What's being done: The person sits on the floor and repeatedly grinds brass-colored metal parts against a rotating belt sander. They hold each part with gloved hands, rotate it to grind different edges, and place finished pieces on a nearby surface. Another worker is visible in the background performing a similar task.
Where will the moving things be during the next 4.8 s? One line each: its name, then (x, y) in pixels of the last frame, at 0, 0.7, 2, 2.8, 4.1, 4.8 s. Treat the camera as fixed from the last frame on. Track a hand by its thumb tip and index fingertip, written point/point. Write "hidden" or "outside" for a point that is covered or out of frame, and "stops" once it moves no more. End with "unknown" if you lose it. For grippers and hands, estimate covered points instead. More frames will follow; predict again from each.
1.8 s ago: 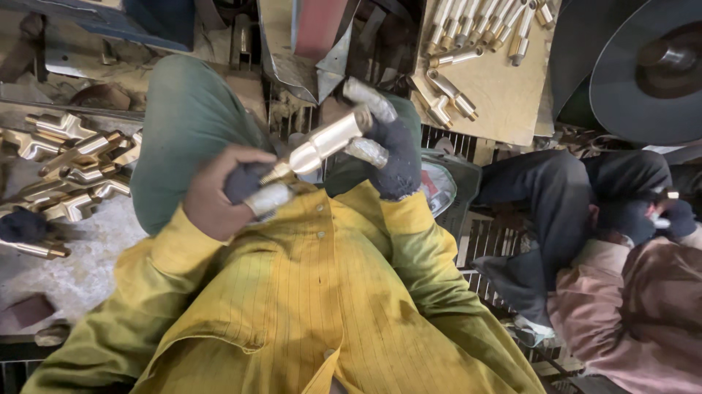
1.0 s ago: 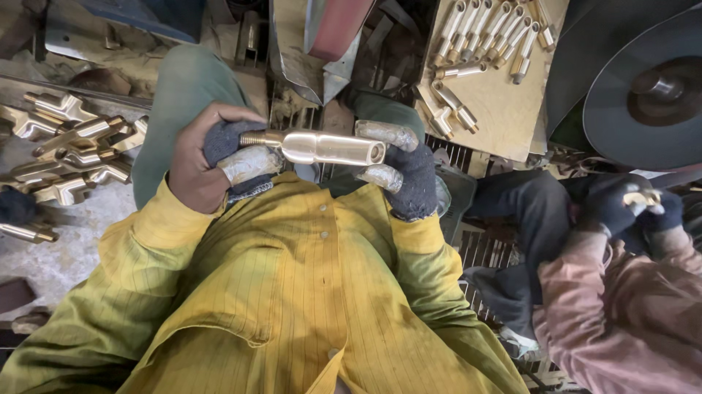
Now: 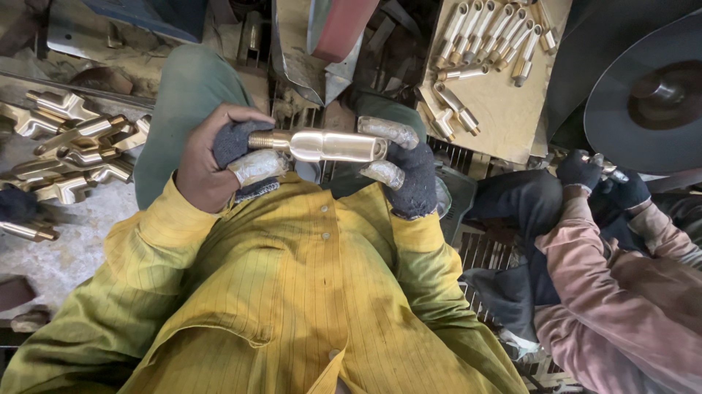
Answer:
brass part with threaded end: (322, 146) (322, 122) (324, 93) (341, 101) (334, 135) (306, 92)
left hand: (276, 167)/(267, 123) (279, 126)/(276, 105) (288, 89)/(288, 82) (320, 96)/(319, 90) (291, 153)/(283, 114) (262, 64)/(263, 57)
right hand: (369, 171)/(372, 129) (353, 144)/(360, 113) (355, 99)/(351, 95) (370, 109)/(364, 102) (365, 161)/(372, 117) (344, 120)/(338, 111)

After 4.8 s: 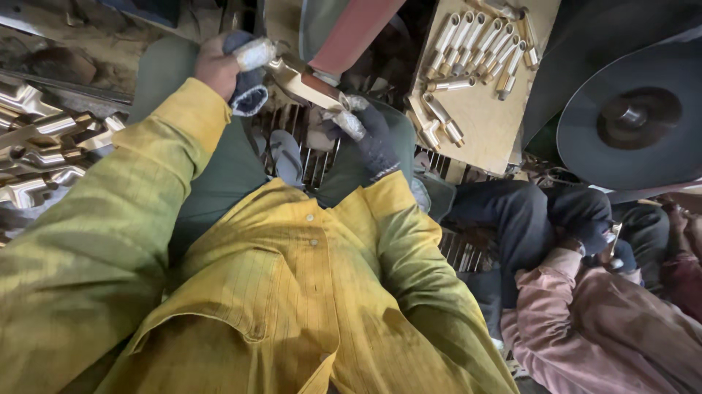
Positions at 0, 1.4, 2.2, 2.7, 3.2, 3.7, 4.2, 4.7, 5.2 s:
brass part with threaded end: (304, 84) (295, 81) (321, 118) (323, 126) (308, 108) (286, 71) (281, 64) (291, 68) (291, 66)
left hand: (260, 51)/(262, 43) (259, 46)/(263, 45) (258, 158)/(242, 120) (279, 173)/(252, 124) (254, 106)/(240, 83) (237, 41)/(236, 31) (233, 35)/(230, 30) (242, 41)/(231, 18) (239, 39)/(232, 28)
right hand: (342, 115)/(336, 106) (335, 102)/(325, 103) (378, 130)/(370, 80) (380, 130)/(361, 81) (351, 126)/(355, 99) (330, 92)/(323, 87) (326, 84)/(313, 87) (333, 87)/(321, 88) (331, 85)/(320, 88)

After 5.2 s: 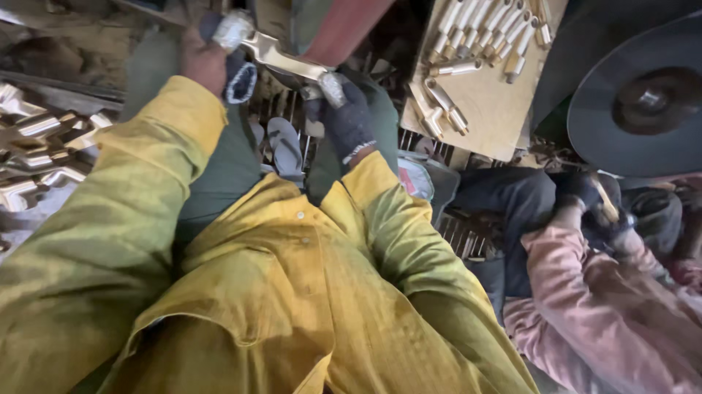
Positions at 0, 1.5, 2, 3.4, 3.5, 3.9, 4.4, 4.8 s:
brass part with threaded end: (284, 59) (332, 121) (313, 140) (285, 51) (287, 52) (282, 48) (285, 46) (319, 101)
left hand: (228, 32)/(221, 20) (300, 201)/(272, 156) (246, 149)/(234, 109) (236, 23)/(232, 8) (231, 24)/(229, 6) (229, 23)/(224, 2) (239, 17)/(233, 7) (263, 165)/(243, 135)
right hand: (326, 78)/(315, 81) (388, 109)/(361, 69) (371, 164)/(368, 118) (326, 71)/(316, 76) (327, 70)/(318, 73) (324, 67)/(312, 70) (327, 66)/(317, 67) (374, 100)/(358, 69)

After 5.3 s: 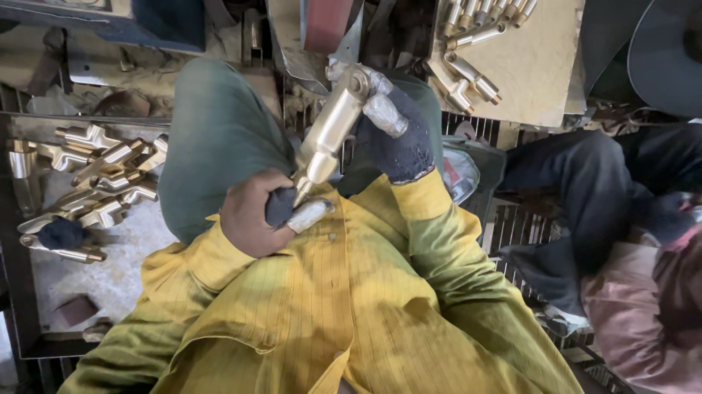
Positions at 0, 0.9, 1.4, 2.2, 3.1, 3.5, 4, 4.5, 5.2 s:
brass part with threaded end: (330, 131) (331, 133) (330, 168) (347, 171) (529, 83) (497, 87) stops
left hand: (320, 213)/(283, 182) (312, 213)/(281, 177) (275, 186)/(270, 159) (298, 180)/(293, 151) (252, 167)/(245, 147) (258, 190)/(247, 159) (191, 237)/(156, 216) (190, 303)/(177, 298) (218, 200)/(199, 223)
right hand: (377, 104)/(352, 70) (378, 95)/(359, 79) (389, 162)/(367, 147) (416, 177)/(389, 158) (533, 107)/(525, 109) (414, 144)/(403, 131) (354, 161)/(347, 155) (346, 156)/(340, 152) (348, 152)/(344, 149)

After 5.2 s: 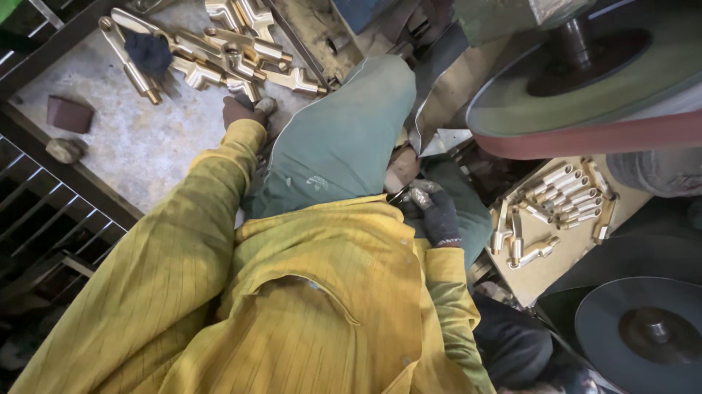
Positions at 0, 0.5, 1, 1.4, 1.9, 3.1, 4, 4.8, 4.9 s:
dark blue rag: (148, 51) (148, 51) (148, 51) (148, 51) (148, 51) (148, 51) (159, 44) outside outside
brass part with threaded end: (239, 83) (224, 115) (231, 150) (233, 143) stops
brass part with threaded end: (197, 71) (197, 71) (197, 71) (197, 71) (190, 108) (204, 108) (207, 98) stops
left hand: (272, 104)/(236, 102) (233, 151)/(206, 141) (212, 175)/(205, 162) (184, 124)/(166, 116) (206, 111)/(187, 112) (205, 136)/(200, 126) (169, 58)/(153, 35) outside outside

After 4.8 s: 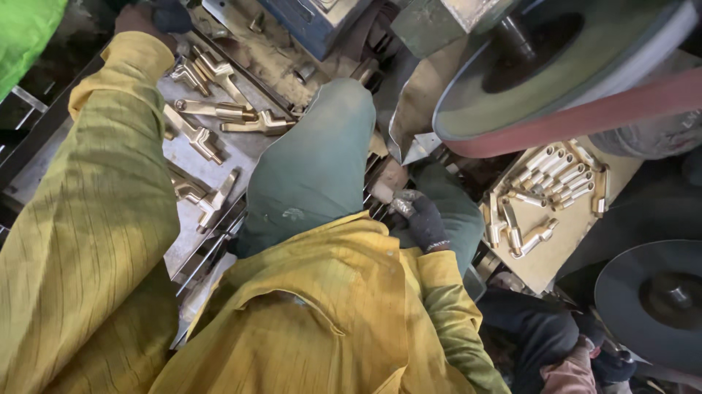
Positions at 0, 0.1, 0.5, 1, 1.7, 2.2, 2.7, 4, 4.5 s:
brass part with threaded end: (222, 74) (222, 74) (222, 74) (222, 74) (222, 74) (218, 65) (233, 92) (282, 125) (367, 136)
brass part with threaded end: (190, 74) (190, 74) (190, 74) (198, 79) (209, 121) hidden hidden hidden hidden
left hand: (171, 30)/(160, 8) (171, 31)/(158, 2) (173, 53)/(165, 26) (167, 72)/(164, 52) (182, 118)/(185, 113) (253, 96)/(213, 83) (225, 125)/(199, 107) (252, 111)/(230, 102) (294, 152)/(301, 127)
right hand: (398, 202)/(396, 199) (397, 202)/(395, 198) (395, 201)/(394, 196) (396, 199)/(395, 195) (397, 198)/(396, 194) (395, 199)/(395, 196) (398, 196)/(398, 191) (421, 194)/(424, 187) (414, 193)/(431, 183)

